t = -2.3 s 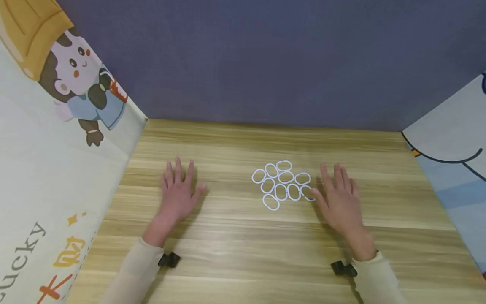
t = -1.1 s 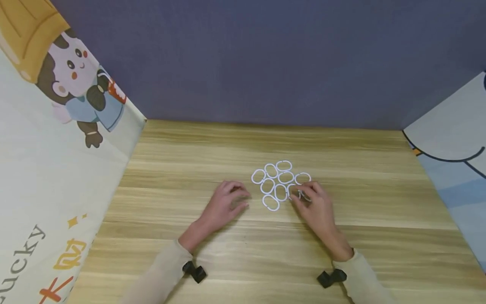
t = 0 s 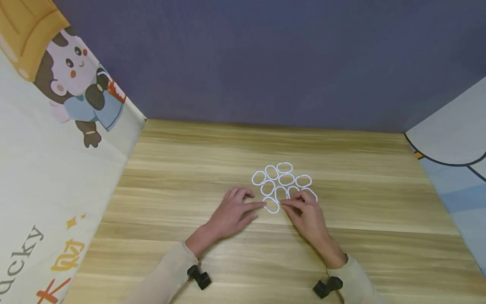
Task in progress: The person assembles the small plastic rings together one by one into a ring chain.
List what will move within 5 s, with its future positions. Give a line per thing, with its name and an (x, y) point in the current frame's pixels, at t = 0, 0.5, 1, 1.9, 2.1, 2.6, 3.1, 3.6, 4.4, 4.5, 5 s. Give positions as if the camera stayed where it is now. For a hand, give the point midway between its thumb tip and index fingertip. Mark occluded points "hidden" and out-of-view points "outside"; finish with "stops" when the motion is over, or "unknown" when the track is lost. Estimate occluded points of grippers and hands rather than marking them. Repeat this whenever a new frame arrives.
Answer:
white plastic ring: (271, 205) (260, 208) (259, 206) (258, 210) (257, 210) (257, 216) (257, 207) (253, 199) (252, 198) (254, 197) (256, 199)
white plastic ring: (281, 195) (282, 196) (281, 197) (278, 205) (278, 205) (282, 209) (283, 211) (285, 213) (283, 209) (283, 209) (274, 214)
left hand: (264, 211) (258, 216) (258, 211) (255, 206) (257, 207) (256, 212) (255, 204) (252, 196) (250, 194) (250, 195) (252, 198)

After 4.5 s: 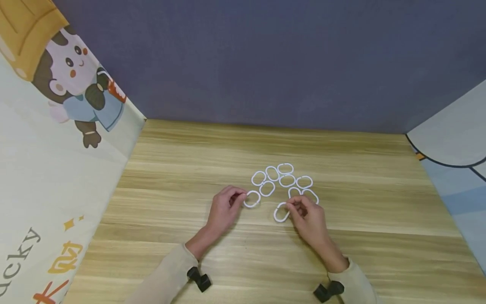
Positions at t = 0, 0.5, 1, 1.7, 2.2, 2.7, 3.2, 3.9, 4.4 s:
white plastic ring: (252, 199) (255, 201) (257, 205) (262, 213) (261, 211) (266, 210) (269, 213) (269, 210) (263, 205)
white plastic ring: (282, 212) (273, 217) (270, 217) (273, 213) (272, 204) (271, 205) (268, 205) (269, 202) (263, 196)
left hand: (249, 197) (251, 200) (254, 204) (260, 211) (259, 212) (260, 213) (259, 206) (262, 204) (257, 198)
right hand: (291, 206) (281, 211) (279, 212) (280, 207) (282, 206) (282, 209) (279, 210) (279, 208) (285, 201)

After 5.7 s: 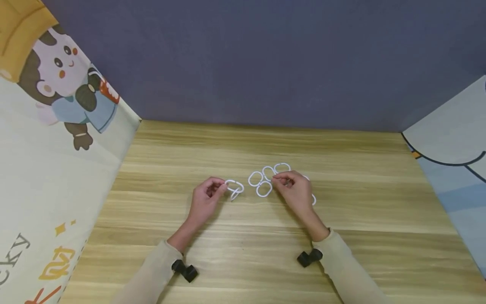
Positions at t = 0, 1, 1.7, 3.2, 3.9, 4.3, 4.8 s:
white plastic ring: (235, 193) (237, 196) (236, 198) (246, 208) (253, 208) (253, 205) (261, 185)
white plastic ring: (235, 186) (235, 189) (234, 191) (244, 198) (251, 200) (249, 198) (256, 180)
white plastic ring: (264, 189) (266, 194) (268, 200) (260, 195) (260, 197) (260, 190) (267, 167)
left hand: (228, 186) (228, 189) (226, 191) (237, 201) (244, 204) (242, 201) (251, 187)
right hand: (276, 180) (272, 190) (273, 194) (269, 190) (268, 191) (268, 184) (277, 167)

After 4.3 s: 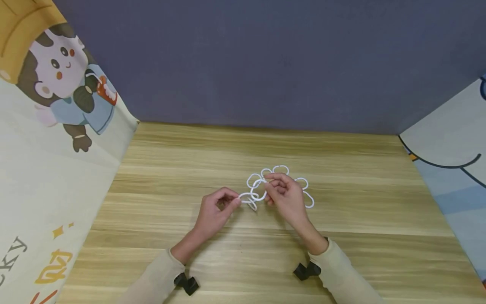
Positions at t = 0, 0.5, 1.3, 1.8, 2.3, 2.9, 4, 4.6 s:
white plastic ring: (252, 205) (260, 185) (253, 200) (251, 199) (249, 196) stops
white plastic ring: (248, 198) (254, 180) (253, 191) (252, 191) (246, 192) (241, 191) stops
white plastic ring: (259, 190) (266, 167) (257, 182) (255, 182) (249, 183) (242, 182) stops
left hand: (241, 201) (250, 187) (244, 196) (242, 189) (242, 186) (235, 184) stops
right hand: (267, 184) (275, 167) (266, 182) (265, 185) (258, 188) (261, 184) (258, 187) (263, 189)

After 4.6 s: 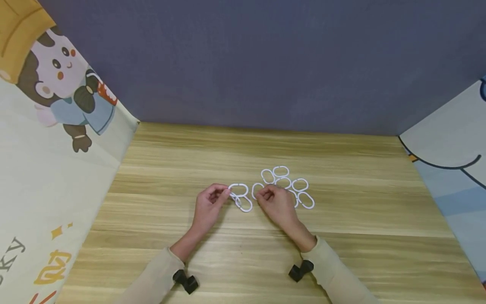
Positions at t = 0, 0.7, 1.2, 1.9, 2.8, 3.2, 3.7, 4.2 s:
white plastic ring: (236, 199) (236, 196) (237, 195) (238, 195) (244, 194) (245, 194) (245, 193) (243, 197)
white plastic ring: (258, 191) (258, 187) (260, 184) (263, 180) (260, 178) (255, 180) stops
left hand: (231, 192) (231, 189) (232, 189) (233, 189) (239, 189) stops
right hand: (261, 197) (258, 197) (261, 191) (269, 191) (269, 188) (264, 190) (262, 190) (262, 193)

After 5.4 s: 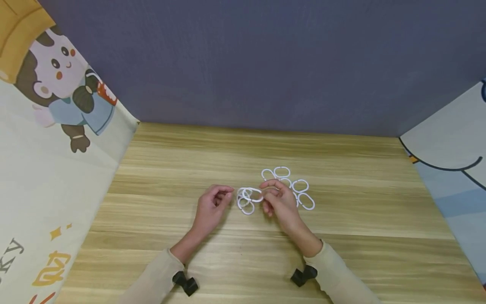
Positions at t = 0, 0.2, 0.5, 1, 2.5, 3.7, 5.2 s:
white plastic ring: (268, 176) (268, 176) (268, 176) (268, 176) (268, 177) (268, 178) (264, 188)
left hand: (234, 194) (235, 196) (240, 202) stops
right hand: (264, 193) (262, 195) (259, 197) (257, 198) (273, 170) (267, 171) (270, 181)

